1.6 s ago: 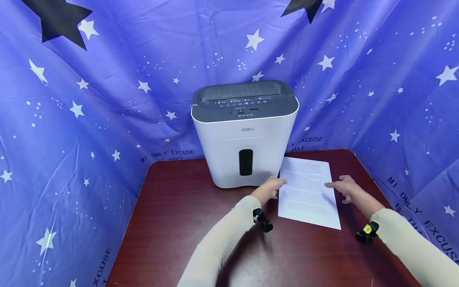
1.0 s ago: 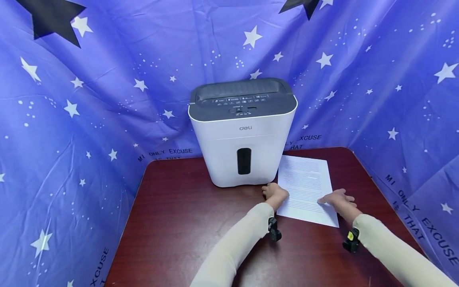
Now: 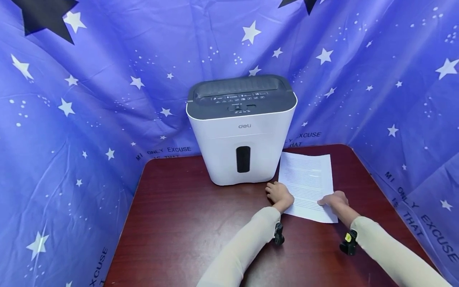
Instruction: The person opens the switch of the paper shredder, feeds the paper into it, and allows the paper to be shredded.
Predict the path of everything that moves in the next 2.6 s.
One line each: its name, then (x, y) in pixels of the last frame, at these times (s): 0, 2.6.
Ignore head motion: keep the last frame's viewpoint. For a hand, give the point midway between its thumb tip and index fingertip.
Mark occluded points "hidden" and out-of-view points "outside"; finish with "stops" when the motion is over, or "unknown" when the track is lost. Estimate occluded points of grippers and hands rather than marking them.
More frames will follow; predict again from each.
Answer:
printed white paper sheet: (306, 187) (341, 59)
left hand: (283, 187) (298, 96)
right hand: (334, 202) (375, 94)

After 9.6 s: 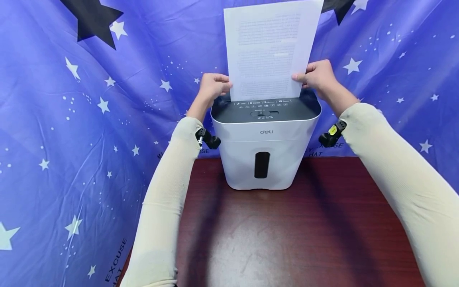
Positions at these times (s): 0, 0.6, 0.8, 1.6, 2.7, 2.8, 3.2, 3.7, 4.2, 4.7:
printed white paper sheet: (268, 67) (267, 78) (267, 80) (267, 86) (262, 98) hidden hidden hidden hidden hidden
left hand: (238, 81) (240, 81) (241, 81) (243, 81) (244, 84) (244, 84) (248, 84) (260, 96) (265, 112) (266, 111)
right hand: (298, 75) (298, 77) (298, 77) (299, 78) (295, 79) (296, 78) (305, 76) (319, 87) (319, 102) (316, 104)

